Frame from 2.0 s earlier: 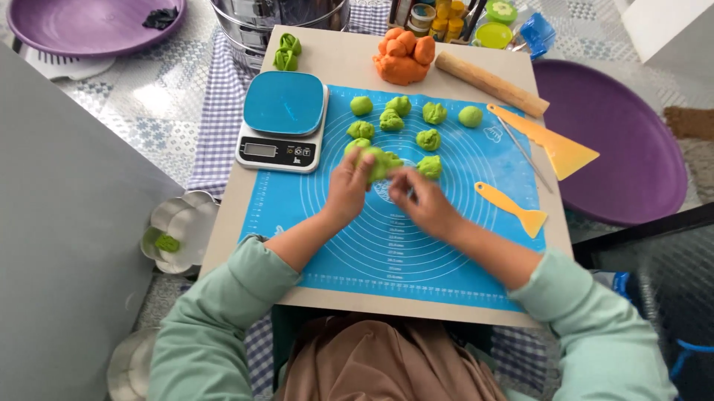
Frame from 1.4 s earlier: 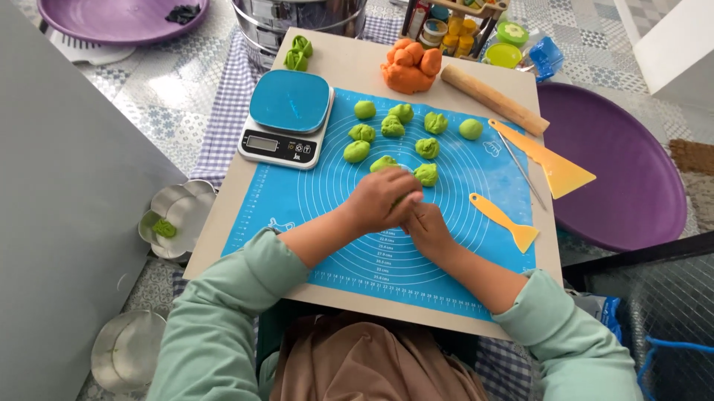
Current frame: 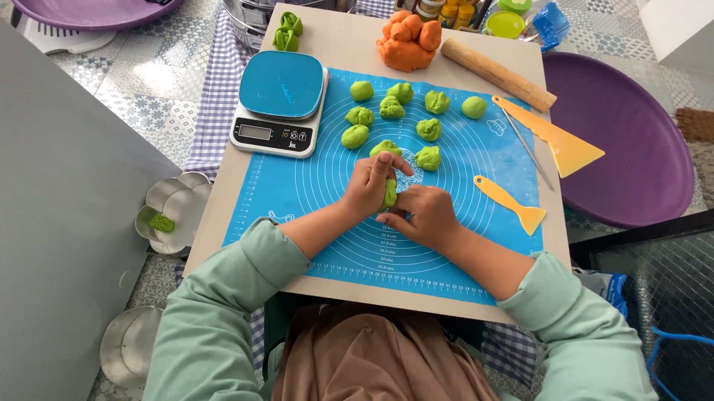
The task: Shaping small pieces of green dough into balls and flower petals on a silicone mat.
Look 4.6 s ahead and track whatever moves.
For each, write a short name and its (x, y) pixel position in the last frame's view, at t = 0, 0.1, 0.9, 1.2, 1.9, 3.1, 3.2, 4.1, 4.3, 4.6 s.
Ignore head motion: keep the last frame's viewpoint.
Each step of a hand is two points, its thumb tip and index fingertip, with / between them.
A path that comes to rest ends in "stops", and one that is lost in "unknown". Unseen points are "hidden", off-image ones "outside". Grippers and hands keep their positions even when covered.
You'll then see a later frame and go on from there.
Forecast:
small green dough piece: (390, 194) (390, 192) (403, 185) (394, 188) (394, 185) (386, 192) (389, 182) (410, 168) (410, 167) (406, 175)
left hand: (385, 149)/(414, 170) (387, 151)/(415, 170) (409, 169)/(412, 176) (395, 160)/(402, 184) (409, 160)/(406, 170) (392, 154)/(388, 185) (403, 164)/(398, 178) (400, 156)/(403, 163) (400, 155)/(387, 160) (400, 152)/(393, 159)
right hand: (378, 214)/(398, 216) (377, 217)/(396, 215) (386, 199)/(395, 214) (382, 203)/(392, 218) (383, 203)/(400, 209) (380, 210)/(389, 206) (384, 201)/(398, 204) (407, 178)/(416, 163) (407, 175)/(418, 169) (398, 186)/(413, 179)

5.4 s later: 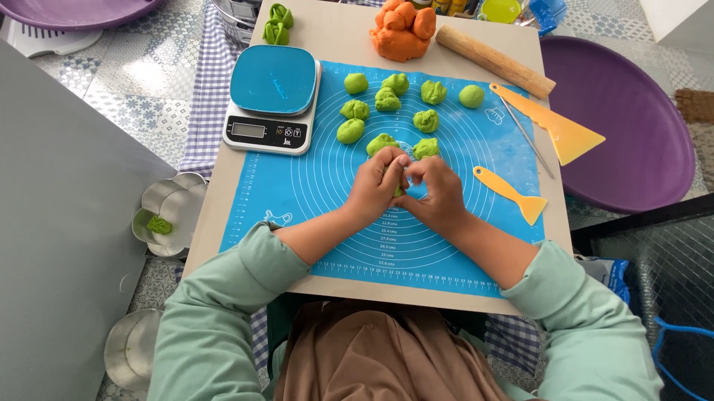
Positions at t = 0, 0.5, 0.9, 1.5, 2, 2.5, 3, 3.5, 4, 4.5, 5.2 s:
small green dough piece: (398, 189) (398, 187) (400, 187) (404, 157) (393, 163) (395, 167) (402, 175) (402, 181) (407, 181) (391, 169) (385, 171)
left hand: (403, 156)/(411, 165) (398, 160)/(411, 136) (399, 158)/(400, 125) (404, 159)/(408, 151) (410, 167)/(407, 169) (392, 165)/(408, 159) (408, 175)/(412, 183) (404, 173)/(417, 171) (417, 173)/(414, 195) (387, 168)/(406, 161) (385, 164)/(400, 166)
right hand: (387, 201)/(408, 179) (386, 204)/(391, 172) (393, 190)/(400, 183) (401, 179)/(408, 151) (398, 179)/(401, 161) (395, 186)/(399, 165) (401, 205)/(411, 171) (411, 192)/(393, 152) (423, 174)/(396, 163) (414, 179)/(401, 145) (404, 178)/(395, 149)

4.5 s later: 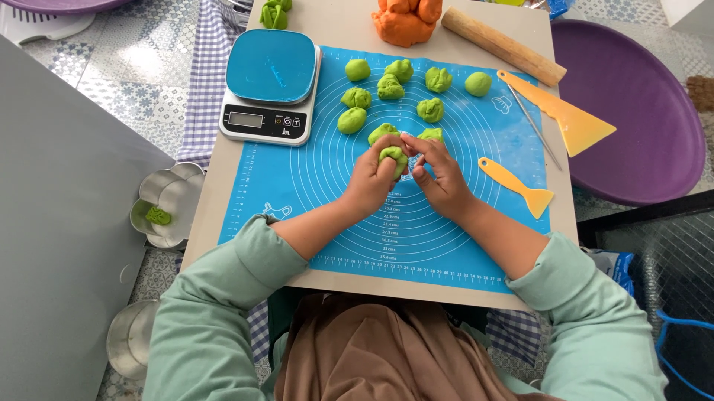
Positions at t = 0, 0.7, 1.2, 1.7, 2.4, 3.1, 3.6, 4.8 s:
small green dough piece: (394, 160) (388, 162) (385, 154) (389, 166) (425, 169) (418, 173) (409, 166) (422, 166)
left hand: (390, 160)/(409, 152) (388, 155)/(403, 157) (405, 157)/(407, 152) (392, 159)/(407, 165) (412, 165)/(423, 157) (415, 171)/(428, 160) (406, 150)/(421, 151) (424, 172)/(403, 181)
right hand: (417, 171)/(405, 135) (407, 170)/(398, 140) (403, 168)/(397, 140) (404, 178)/(396, 141) (409, 170)/(408, 164) (423, 193)/(408, 143) (397, 194)/(405, 135) (442, 181)/(414, 140)

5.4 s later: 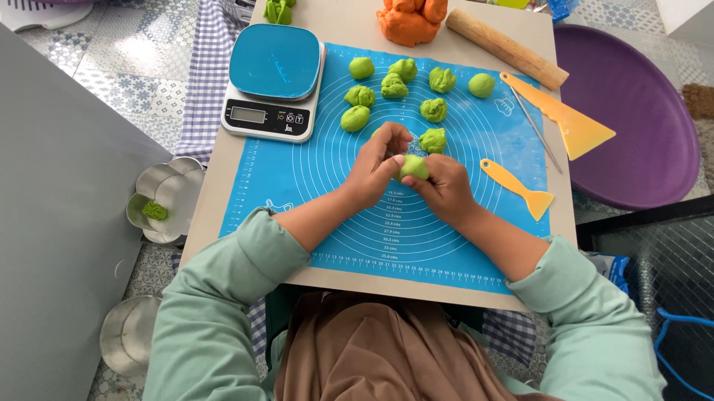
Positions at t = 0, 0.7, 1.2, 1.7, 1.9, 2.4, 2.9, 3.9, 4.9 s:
small green dough piece: (413, 168) (410, 166) (408, 164) (460, 180) (451, 189) hidden hidden hidden hidden
left hand: (403, 156)/(411, 140) (412, 154)/(401, 173) (408, 163)/(412, 153) (400, 166)/(417, 128) (392, 148)/(412, 130) (372, 133)/(393, 123) (390, 142)/(413, 135) (402, 300)/(404, 244) (386, 264)/(393, 226)
right hand: (404, 180)/(416, 181) (412, 189)/(403, 193) (430, 195)/(425, 150) (495, 175)/(456, 181) (457, 180)/(454, 189) (385, 196)/(396, 196) (412, 244)/(415, 243) (367, 197)/(363, 159) (412, 208)/(399, 186)

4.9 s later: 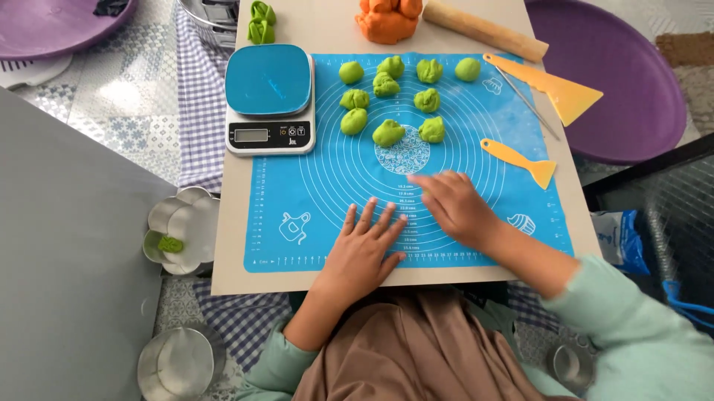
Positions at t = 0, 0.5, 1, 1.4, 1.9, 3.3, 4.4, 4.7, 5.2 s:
small green dough piece: hidden hidden (403, 174) (428, 200) (458, 231) hidden hidden hidden (457, 225)
left hand: (406, 255)/(406, 219) (410, 262)/(416, 235) stops
right hand: (422, 198)/(405, 179) (388, 193)/(395, 147) (369, 136)/(385, 80) (382, 187)/(374, 166) (436, 232)/(448, 230) (411, 191)/(430, 194) (405, 150)/(427, 98) (421, 166)/(424, 128) (453, 233)/(446, 215)

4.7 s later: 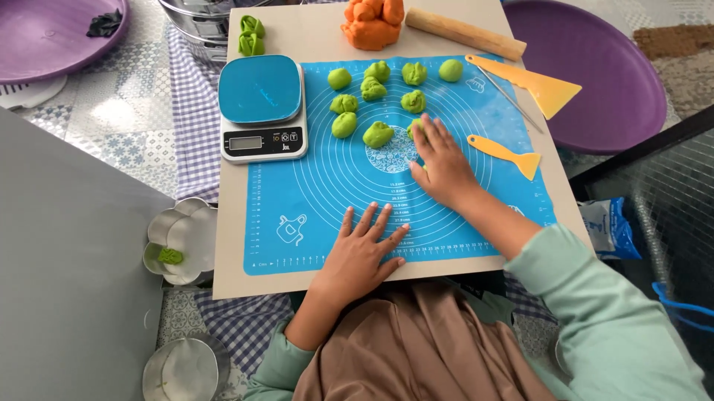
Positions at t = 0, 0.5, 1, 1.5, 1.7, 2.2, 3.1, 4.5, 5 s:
small green dough piece: hidden (450, 217) (419, 202) (421, 202) (421, 202) (423, 202) hidden (428, 168) (455, 177)
right hand: (412, 163)/(412, 126) (446, 225)/(438, 209) (396, 206)/(411, 184) (359, 169)/(382, 141) (360, 169)/(375, 143) (404, 205)/(416, 195) (376, 183)/(391, 190) (404, 134)/(407, 112) (433, 181)/(448, 174)

